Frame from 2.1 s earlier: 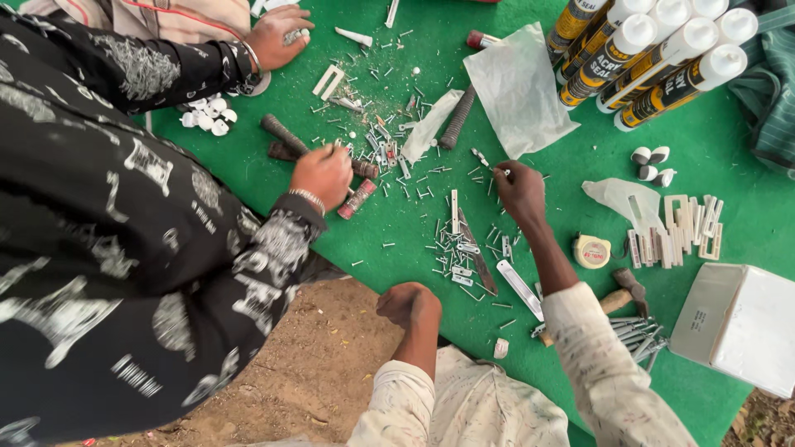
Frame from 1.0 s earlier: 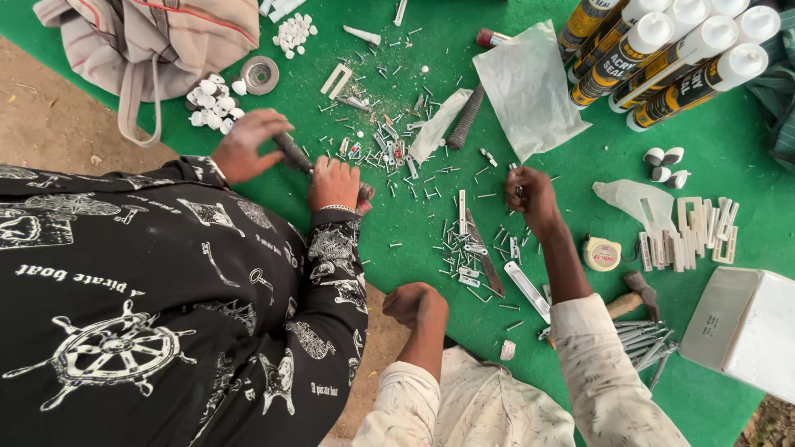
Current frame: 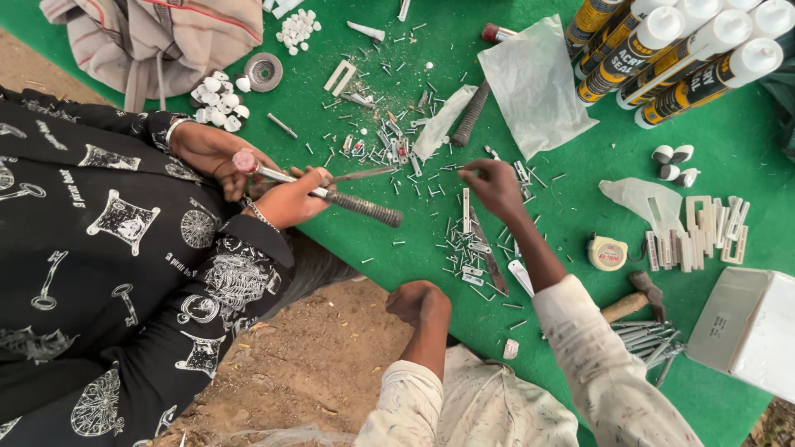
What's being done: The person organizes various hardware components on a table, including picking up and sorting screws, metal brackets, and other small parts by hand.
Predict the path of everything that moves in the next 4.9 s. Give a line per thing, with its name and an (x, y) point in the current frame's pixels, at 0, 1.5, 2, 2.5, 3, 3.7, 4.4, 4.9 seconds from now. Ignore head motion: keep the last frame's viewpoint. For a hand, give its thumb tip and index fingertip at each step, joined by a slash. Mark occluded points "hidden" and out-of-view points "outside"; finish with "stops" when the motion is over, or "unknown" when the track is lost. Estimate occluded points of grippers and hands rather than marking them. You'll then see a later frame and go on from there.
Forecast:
handful of small screws: hidden hidden hidden hidden (513, 234) (518, 251) (523, 268) hidden
narrow white flat strip: (466, 210) (466, 210) (450, 234) (506, 225) stops
right hand: (465, 171)/(465, 169) (441, 202)/(454, 200) (452, 223)/(447, 221) (483, 232)/(483, 224) (502, 218)/(495, 221) (486, 244)/(491, 238) (514, 250)/(510, 260) (480, 249)/(482, 250)

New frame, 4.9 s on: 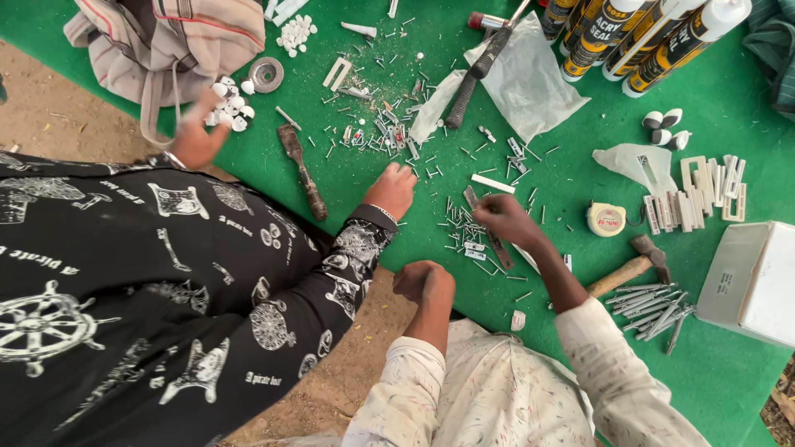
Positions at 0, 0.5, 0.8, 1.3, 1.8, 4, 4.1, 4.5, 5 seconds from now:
handful of small screws: hidden hidden hidden hidden (539, 244) (589, 327) (594, 324) (606, 320) (606, 317)
left hand: (392, 284)/(403, 285) (390, 288)/(402, 287) (393, 286)/(405, 284) (391, 293)/(403, 294) (392, 292)/(404, 293) (416, 308)/(412, 307) (418, 301)/(421, 298) (415, 309)/(422, 307) (410, 312)/(419, 312)
right hand: (481, 219)/(483, 220) (503, 228)/(509, 237) (508, 233)/(506, 237) (497, 235)/(499, 229) (533, 223)/(531, 237) (595, 297)/(585, 291) (593, 293)/(581, 289) (607, 292)/(597, 286) (616, 288)/(614, 297)

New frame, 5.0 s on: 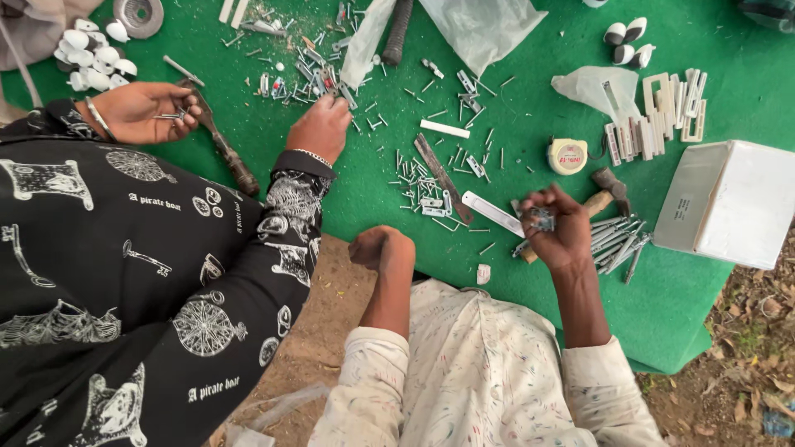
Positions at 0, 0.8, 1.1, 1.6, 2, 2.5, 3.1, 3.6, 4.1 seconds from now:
handful of small screws: (542, 220) (520, 207) (523, 215) (508, 209) hidden hidden hidden hidden hidden
right hand: (548, 188)/(546, 199) (508, 179)/(515, 198) (518, 178)/(524, 203) (498, 176)/(489, 189) (465, 185)/(470, 197) (437, 191)/(445, 188) (425, 190)/(428, 176) (445, 180)/(446, 184) (445, 187)/(447, 184)

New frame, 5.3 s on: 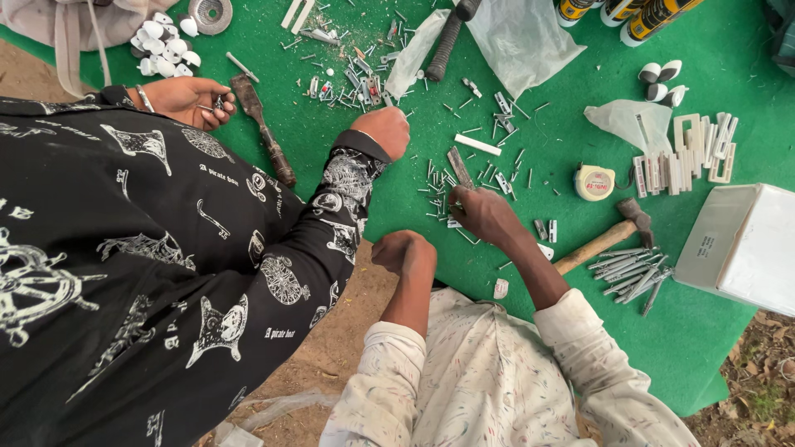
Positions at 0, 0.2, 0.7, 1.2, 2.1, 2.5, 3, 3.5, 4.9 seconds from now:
handful of small screws: hidden hidden (520, 213) (539, 224) hidden hidden hidden hidden (489, 228)
left hand: (373, 254)/(386, 252) (371, 254)/(383, 253) (366, 257)/(378, 256) (366, 257)/(377, 256) (368, 252)/(380, 251) (366, 249)/(378, 250) (365, 250)/(377, 249) (362, 248)/(374, 246) (359, 251)/(369, 249)
right hand: (454, 209)/(453, 202) (466, 205)/(464, 203) (527, 192)/(516, 198) (549, 199)/(542, 209) (470, 218)/(470, 220) (465, 216)/(468, 212) (452, 220)/(460, 220) (469, 208)/(465, 213) (478, 212)/(469, 223)

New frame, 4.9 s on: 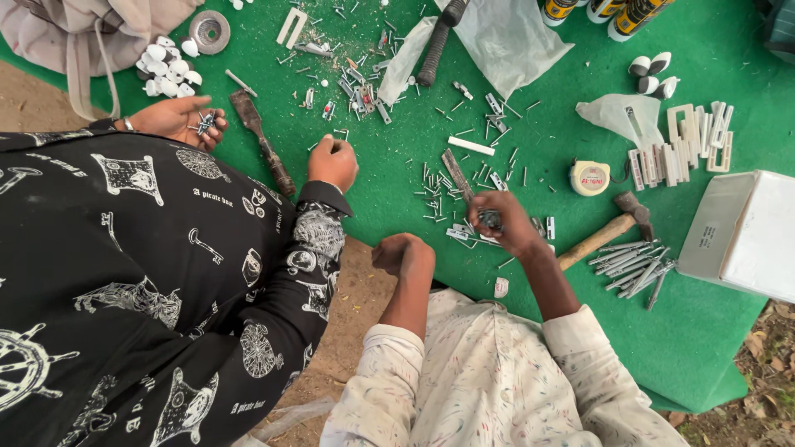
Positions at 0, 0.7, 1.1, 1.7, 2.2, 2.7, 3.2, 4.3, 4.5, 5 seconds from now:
handful of small screws: (489, 220) (459, 218) (444, 217) (479, 209) (469, 203) (472, 200) (475, 197) (458, 196) (455, 195) (458, 188)
left hand: (373, 257)/(383, 255) (368, 259)/(377, 256) (368, 257)/(379, 254) (362, 257)/(374, 255) stops
right hand: (477, 205)/(470, 217) (448, 207)/(442, 212) (434, 221)/(434, 220) (473, 186)/(457, 201) (463, 181)/(454, 189) (459, 210)/(460, 205) (458, 196)/(457, 190) (423, 200)/(429, 200) (440, 184)/(438, 190) (404, 200)/(410, 192)

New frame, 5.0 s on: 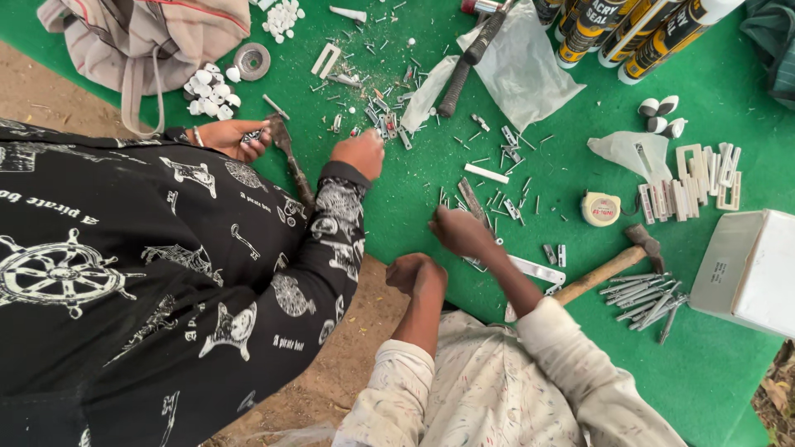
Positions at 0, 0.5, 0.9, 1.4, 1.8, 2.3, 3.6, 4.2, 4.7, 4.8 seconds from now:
right hand: (434, 224)/(440, 217) (473, 199)/(471, 209) (468, 208)/(457, 202) (447, 206)/(447, 195) (449, 209)/(453, 199) (472, 205)/(475, 213) (479, 211)/(481, 206) (478, 191)/(472, 201) (470, 215)/(465, 208) (469, 215)/(467, 210)

